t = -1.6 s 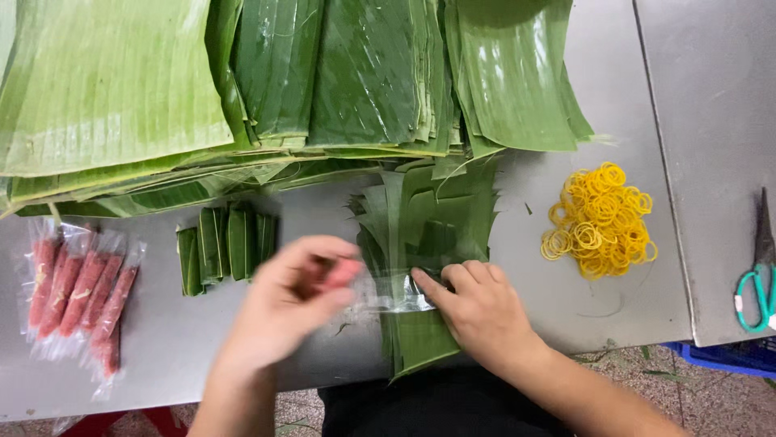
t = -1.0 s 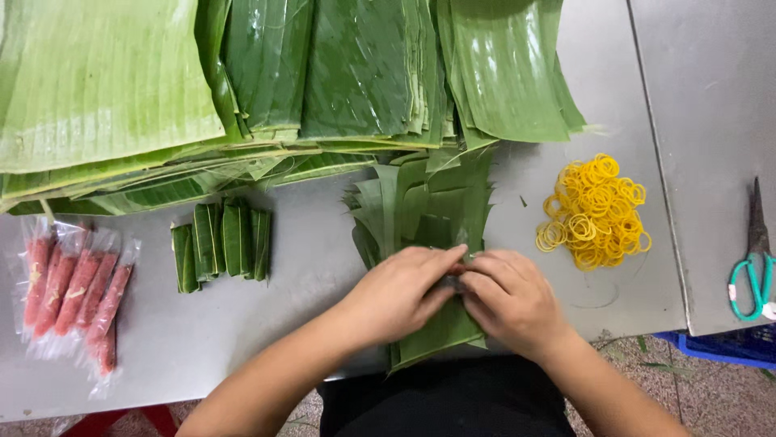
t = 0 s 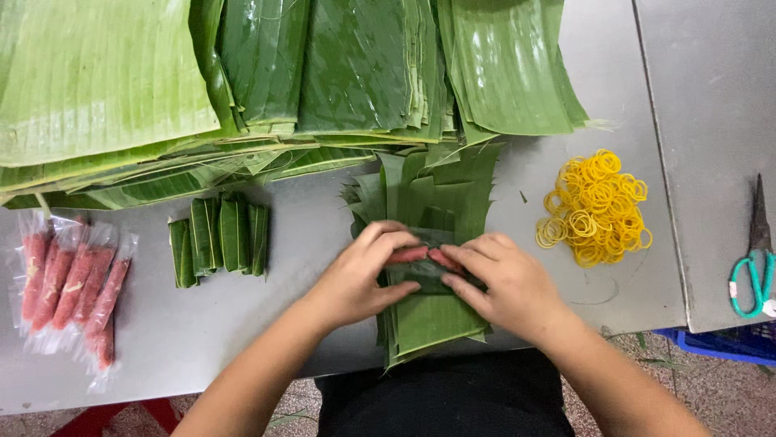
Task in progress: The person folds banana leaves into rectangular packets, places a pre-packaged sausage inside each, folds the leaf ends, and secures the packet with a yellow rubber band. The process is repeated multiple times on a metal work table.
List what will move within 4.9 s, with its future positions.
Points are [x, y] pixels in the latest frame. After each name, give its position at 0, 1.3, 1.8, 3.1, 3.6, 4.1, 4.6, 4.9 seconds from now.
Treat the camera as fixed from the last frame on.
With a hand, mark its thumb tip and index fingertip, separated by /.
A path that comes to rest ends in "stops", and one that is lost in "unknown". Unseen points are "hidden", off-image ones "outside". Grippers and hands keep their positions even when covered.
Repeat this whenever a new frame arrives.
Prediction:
small dark banana leaf piece: [432, 245] [432, 245] [432, 245] [429, 236] [425, 227] [417, 261] [422, 278] hidden
green banana leaf wrapper: [436, 303] [436, 303] [436, 303] [436, 303] [436, 303] [433, 239] [435, 241] [441, 251]
left hand: [413, 283]/[420, 243] [410, 256]/[417, 239] [417, 269]/[425, 239] [426, 269]/[421, 250] [422, 243]/[421, 228] [431, 339]/[427, 317] [426, 264]/[424, 246] [431, 291]/[433, 269]
right hand: [445, 286]/[444, 250] [447, 261]/[430, 236] [449, 267]/[438, 262] [444, 272]/[442, 253] [441, 249]/[437, 228] [444, 276]/[436, 250] [450, 291]/[445, 265] [452, 290]/[450, 263]

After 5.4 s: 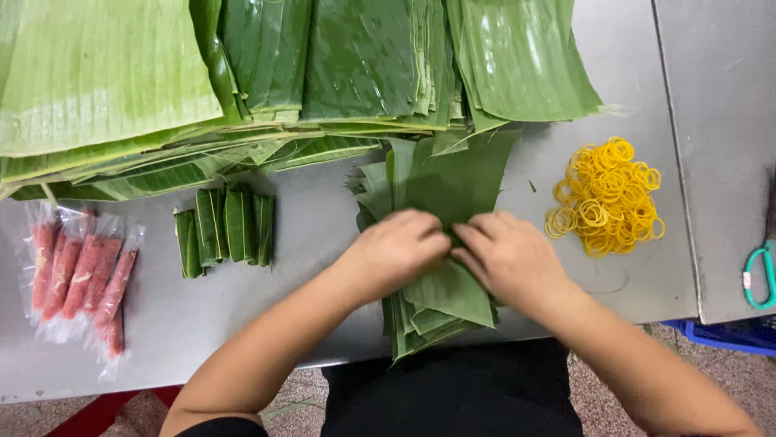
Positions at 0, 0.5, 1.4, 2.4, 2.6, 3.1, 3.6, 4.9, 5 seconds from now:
green banana leaf wrapper: [451, 240] [447, 243] [444, 252] [459, 271] [466, 317] [473, 294] [489, 281] [427, 292] [445, 305]
left hand: [438, 261]/[437, 242] [437, 237]/[436, 219] [467, 272]/[470, 224] [446, 315]/[456, 222] [447, 331]/[478, 259] [465, 314]/[481, 264] [462, 300]/[496, 253] [425, 351]/[438, 234] [430, 345]/[427, 246]
right hand: [459, 252]/[457, 224] [460, 242]/[455, 216] [474, 244]/[455, 205] [467, 324]/[461, 257] [459, 341]/[449, 308] [467, 330]/[465, 281] [502, 268]/[483, 255] [482, 248]/[478, 258] [487, 249]/[476, 255]

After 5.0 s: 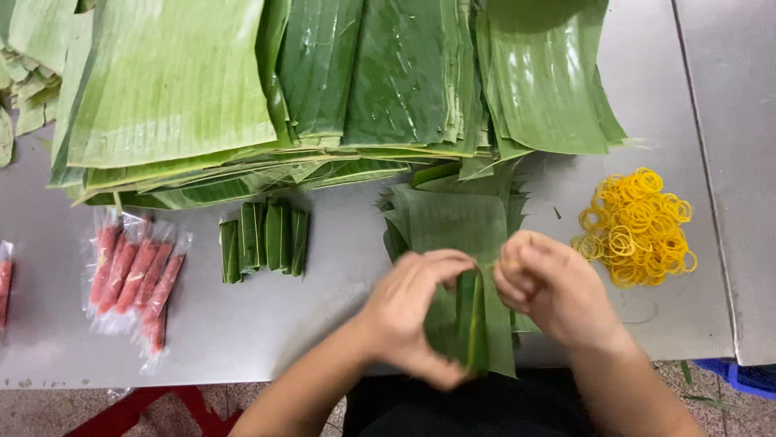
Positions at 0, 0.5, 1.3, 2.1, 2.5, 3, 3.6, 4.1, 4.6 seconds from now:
green banana leaf wrapper: [470, 318] [442, 269] [452, 279] [221, 261] [219, 260] [225, 254] stops
large pale green banana leaf: [172, 73] [172, 73] [172, 73] [172, 73] [194, 83] [420, 166] [499, 196] [470, 194] [387, 162]
left hand: [454, 359]/[454, 260] [427, 292]/[448, 227] [461, 313]/[426, 227] [235, 303]/[188, 240] [222, 279]/[199, 239] [381, 236]/[393, 219] [416, 228]/[444, 200] [393, 209]/[412, 200] [454, 220]/[475, 190]
right hand: [514, 265]/[502, 271] [456, 325]/[456, 308] [467, 330]/[449, 287] [297, 174]/[276, 149] [283, 134]/[259, 119] [520, 255]/[522, 222] [573, 280]/[568, 269] [646, 234]/[626, 251] [510, 268]/[536, 236]

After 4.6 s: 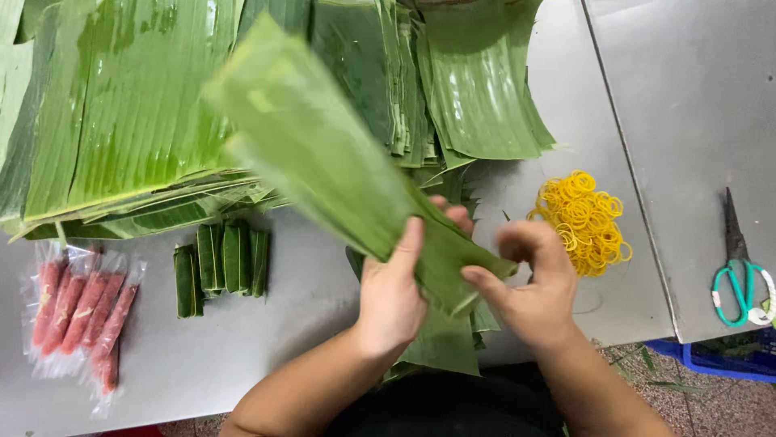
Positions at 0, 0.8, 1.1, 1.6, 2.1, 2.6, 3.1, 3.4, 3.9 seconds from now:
large pale green banana leaf: [346, 176] [360, 149] [499, 306] [436, 348] [434, 262] [408, 270] [415, 268] stops
pink sausage in clear wrap: [114, 323] [114, 323] [114, 323] [114, 323] [114, 323] [116, 307] [394, 284] [416, 286] [415, 290]
left hand: [410, 228]/[429, 199] [393, 251]/[400, 225] [427, 262]/[457, 255] [448, 339]/[439, 325] [169, 303]/[151, 293] [133, 312]/[106, 313] [365, 278]/[385, 274] [393, 281]/[376, 297] [411, 311]/[406, 288]
right hand: [466, 271]/[488, 238] [724, 279]/[703, 284] [511, 329]/[501, 297] [451, 320]/[467, 299] [449, 309]/[438, 293] [411, 329]/[398, 299] [439, 295]/[435, 290] [446, 289]/[455, 294] [442, 312]/[427, 283]

